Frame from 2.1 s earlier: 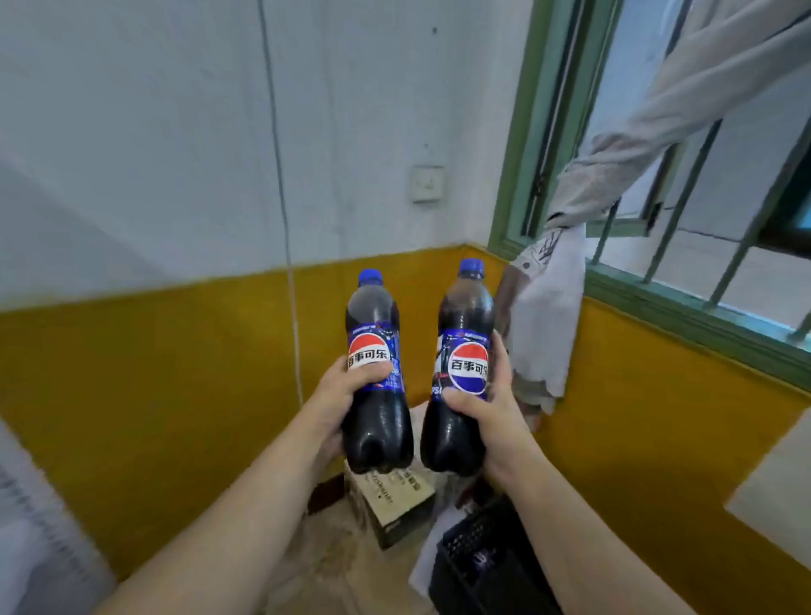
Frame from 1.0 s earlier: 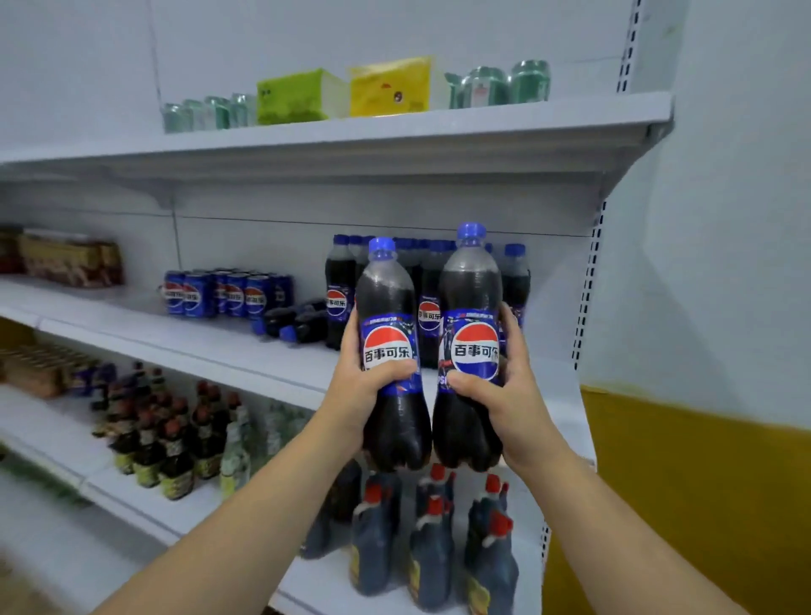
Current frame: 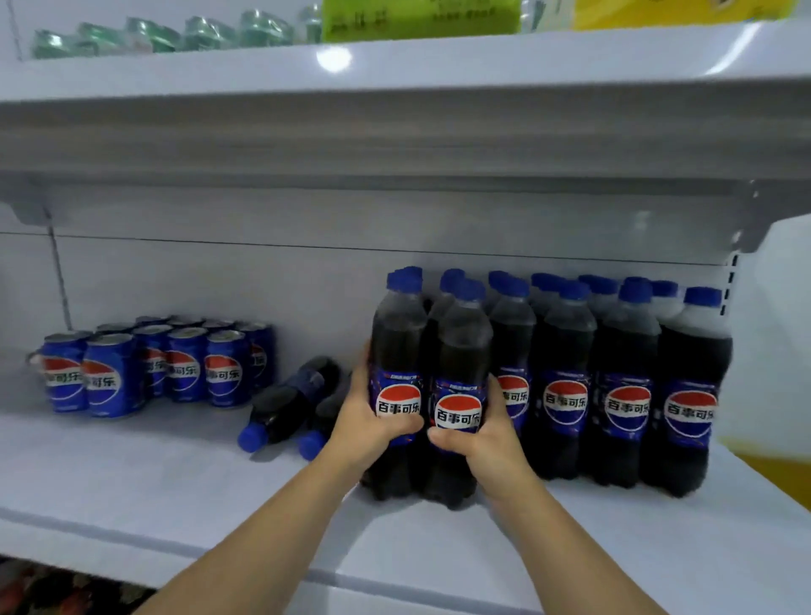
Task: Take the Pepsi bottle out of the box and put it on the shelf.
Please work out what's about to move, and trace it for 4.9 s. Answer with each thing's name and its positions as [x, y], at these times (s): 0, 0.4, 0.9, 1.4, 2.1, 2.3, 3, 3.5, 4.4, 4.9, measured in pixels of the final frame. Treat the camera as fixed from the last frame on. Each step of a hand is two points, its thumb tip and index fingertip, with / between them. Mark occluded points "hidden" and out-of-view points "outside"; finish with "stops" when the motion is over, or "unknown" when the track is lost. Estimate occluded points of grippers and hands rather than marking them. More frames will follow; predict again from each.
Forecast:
Pepsi bottle: [459, 394] [440, 390] [438, 389] [440, 392] hidden hidden hidden hidden hidden hidden
left hand: [431, 424]/[395, 346] [420, 419]/[382, 355] [420, 422]/[382, 355] [409, 397]/[354, 339] unknown
right hand: [428, 440]/[461, 366] [421, 437]/[465, 361] [430, 442]/[471, 372] [499, 432]/[551, 386] unknown

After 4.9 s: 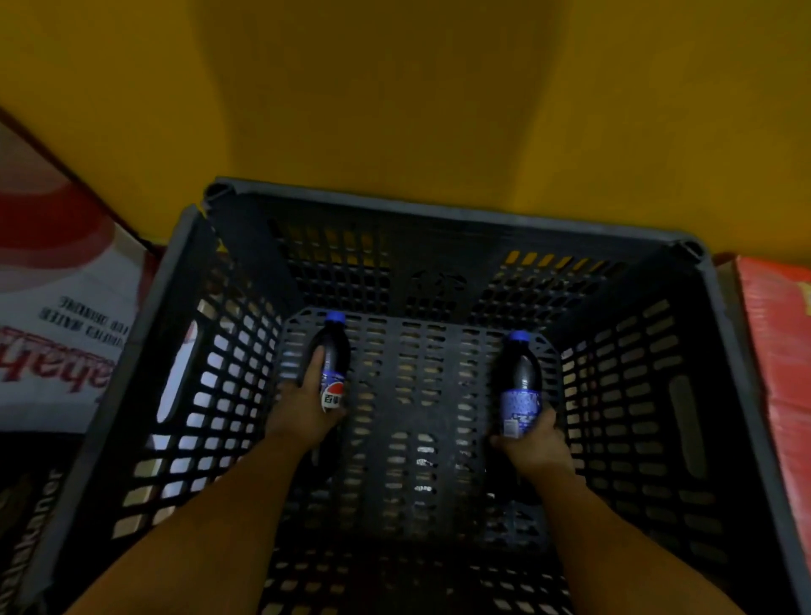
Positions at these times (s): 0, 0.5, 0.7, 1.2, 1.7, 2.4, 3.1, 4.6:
Pepsi bottle: [518, 408] [502, 410] [497, 408] [463, 405] [462, 400] hidden hidden hidden
left hand: [346, 409]/[314, 344] [352, 419]/[322, 389] [341, 401]/[299, 383] [335, 429]/[287, 367] [325, 405]/[295, 343] unknown
right hand: [491, 440]/[537, 415] [475, 442]/[510, 426] [469, 441]/[502, 424] [438, 437]/[477, 407] [444, 445]/[474, 398] unknown

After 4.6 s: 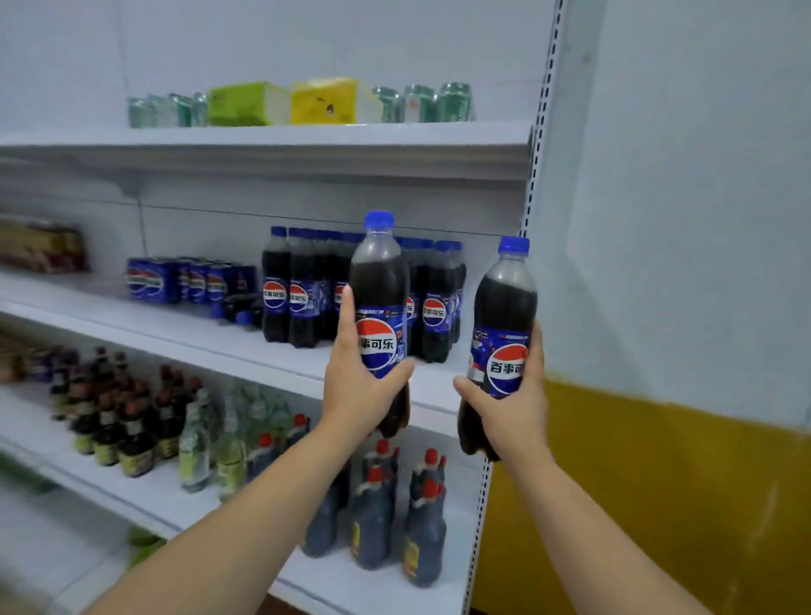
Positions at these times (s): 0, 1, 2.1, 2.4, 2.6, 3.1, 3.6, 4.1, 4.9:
Pepsi bottle: [379, 326] [297, 292] [309, 289] [327, 289] [339, 293] [341, 293] [331, 291] stops
Pepsi bottle: [499, 349] [360, 292] [355, 299] [366, 301] [371, 302] [373, 302] [362, 299] stops
Pepsi bottle: [252, 316] [252, 316] [252, 316] [252, 316] [252, 316] [252, 316] [252, 316] [252, 316] [254, 300]
left hand: [411, 358]/[347, 283] [319, 317]/[277, 264] [317, 324]/[281, 276] [332, 336]/[304, 284] [343, 355]/[316, 300] [340, 361]/[321, 306] [302, 324]/[283, 287] [176, 315]/[179, 289] [225, 324]/[237, 293]
right hand: [453, 382]/[526, 317] [328, 309]/[371, 281] [332, 342]/[356, 305] [343, 342]/[372, 308] [346, 342]/[378, 311] [347, 342]/[381, 309] [327, 319]/[359, 293] [200, 322]/[229, 294] [233, 323]/[257, 296]

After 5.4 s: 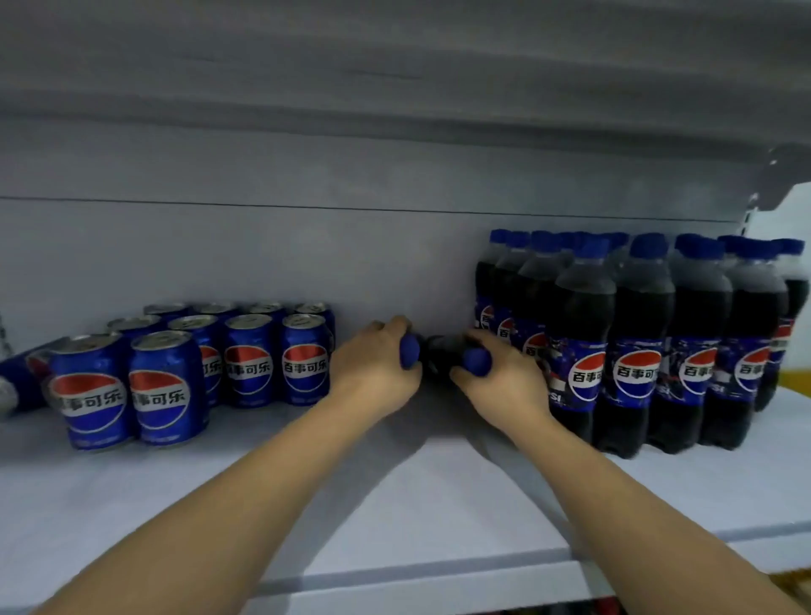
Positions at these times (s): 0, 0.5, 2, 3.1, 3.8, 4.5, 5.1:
Pepsi bottle: [395, 351] [388, 328] [389, 317] [375, 297] [753, 350] outside outside
Pepsi bottle: [454, 356] [434, 320] [436, 319] [449, 307] outside outside outside
left hand: [414, 351]/[406, 320] [398, 238]/[378, 214] [410, 382]/[355, 307] [413, 354]/[344, 267] outside/[696, 291] outside outside
right hand: [455, 367]/[463, 330] [437, 253]/[441, 255] [415, 365]/[461, 304] [420, 352]/[480, 283] [772, 445]/outside outside outside

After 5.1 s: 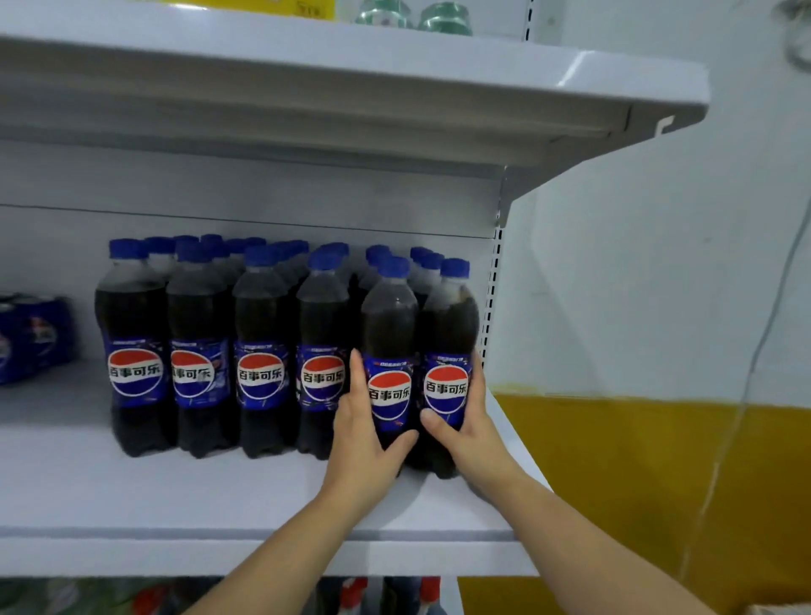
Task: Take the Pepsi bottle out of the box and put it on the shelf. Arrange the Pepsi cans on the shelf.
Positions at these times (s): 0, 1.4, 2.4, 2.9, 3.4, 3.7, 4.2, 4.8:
left hand: [418, 428]/[354, 348] [398, 412]/[366, 353] outside outside outside outside outside outside
right hand: [419, 417]/[463, 346] [423, 435]/[457, 356] [110, 500]/[144, 414] outside outside outside outside outside

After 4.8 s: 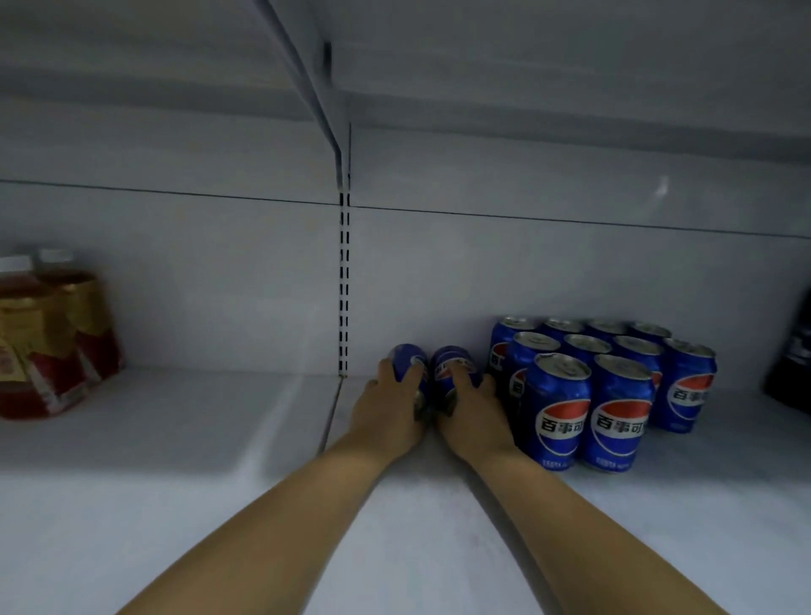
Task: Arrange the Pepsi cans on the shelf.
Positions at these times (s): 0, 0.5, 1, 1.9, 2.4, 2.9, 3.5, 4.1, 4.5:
blue Pepsi can: [408, 373] [401, 367] [380, 380] [373, 371] [369, 367] [375, 355] [638, 491] outside [787, 478]
blue Pepsi can: [452, 375] [449, 371] [442, 380] [437, 376] [438, 374] [444, 367] outside outside [791, 453]
left hand: [429, 411]/[417, 354] [404, 392]/[410, 338] [382, 364]/[399, 335] [400, 379]/[346, 317] [395, 400]/[335, 324] [409, 386]/[368, 305] [716, 552]/[590, 384] outside/[787, 421] outside/[748, 401]
right hand: [436, 406]/[452, 364] [442, 385]/[457, 351] [437, 357]/[422, 319] [414, 392]/[470, 322] [407, 397]/[479, 329] [414, 389]/[465, 309] [769, 558]/outside outside outside

